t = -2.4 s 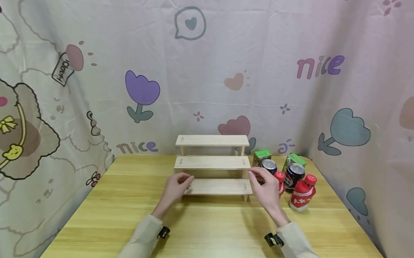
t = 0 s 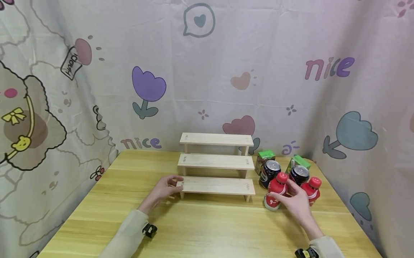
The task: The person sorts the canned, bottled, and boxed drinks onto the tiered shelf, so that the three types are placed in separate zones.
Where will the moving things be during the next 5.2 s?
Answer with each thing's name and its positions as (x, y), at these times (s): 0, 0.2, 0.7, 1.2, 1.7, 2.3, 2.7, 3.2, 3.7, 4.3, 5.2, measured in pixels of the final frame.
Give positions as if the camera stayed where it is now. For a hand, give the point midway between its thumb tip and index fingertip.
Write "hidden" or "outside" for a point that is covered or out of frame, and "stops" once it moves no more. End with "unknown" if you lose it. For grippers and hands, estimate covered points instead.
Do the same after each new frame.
red and white drink bottle: (276, 191) (275, 189) (268, 183) (261, 178) (250, 171) (239, 164) (231, 160) (223, 152) (220, 146) (217, 133) (213, 123)
right hand: (276, 186) (277, 183) (269, 178) (261, 172) (249, 165) (236, 158) (227, 154) (219, 145) (215, 137) (212, 124) (207, 115)

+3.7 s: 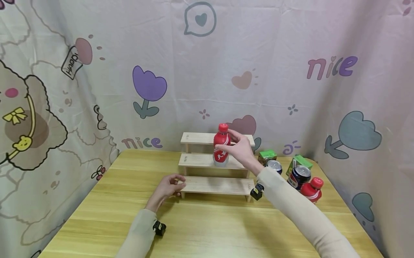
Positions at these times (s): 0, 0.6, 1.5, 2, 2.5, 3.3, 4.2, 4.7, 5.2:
red and white drink bottle: (221, 146) (218, 133) (214, 123) stops
right hand: (216, 137) (213, 123) (208, 115) (205, 112) (204, 113) (205, 113) (206, 113) (209, 114) (217, 121)

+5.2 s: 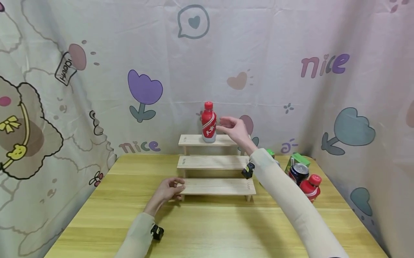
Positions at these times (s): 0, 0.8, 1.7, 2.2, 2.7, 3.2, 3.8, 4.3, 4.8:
red and white drink bottle: (310, 188) (310, 188) (310, 188) (310, 188) (310, 188) (310, 188) (310, 188) (305, 194) (299, 192)
right hand: (214, 123) (233, 149) (270, 158) (287, 159) (301, 161) (305, 171) (307, 186) (306, 189) (302, 184)

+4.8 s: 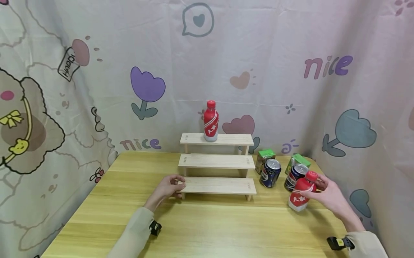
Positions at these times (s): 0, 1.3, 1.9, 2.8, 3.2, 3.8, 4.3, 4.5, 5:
red and white drink bottle: (303, 191) (277, 166) (263, 153) (246, 139) (240, 129) (230, 123) (226, 122) stops
right hand: (303, 184) (277, 158) (262, 145) (244, 130) (237, 119) (226, 113) (223, 113) stops

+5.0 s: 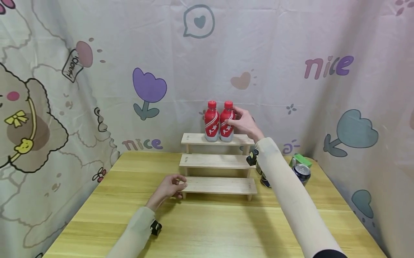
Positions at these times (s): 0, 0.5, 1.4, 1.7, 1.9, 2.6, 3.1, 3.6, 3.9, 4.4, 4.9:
dark blue Pepsi can: (265, 181) (265, 181) (265, 181) (265, 181) (265, 181) (265, 181) (265, 181) (270, 172) (268, 172) (267, 173) (268, 169)
right hand: (223, 113) (229, 115) (247, 138) (254, 142) (259, 146) (272, 156) (272, 162) (271, 167) (270, 167) (269, 167) (272, 161)

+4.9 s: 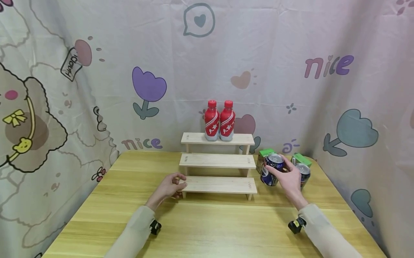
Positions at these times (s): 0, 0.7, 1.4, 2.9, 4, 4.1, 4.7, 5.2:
dark blue Pepsi can: (271, 170) (268, 165) (253, 159) (223, 150) (212, 149) stops
right hand: (272, 161) (267, 154) (253, 149) (219, 141) (206, 141) stops

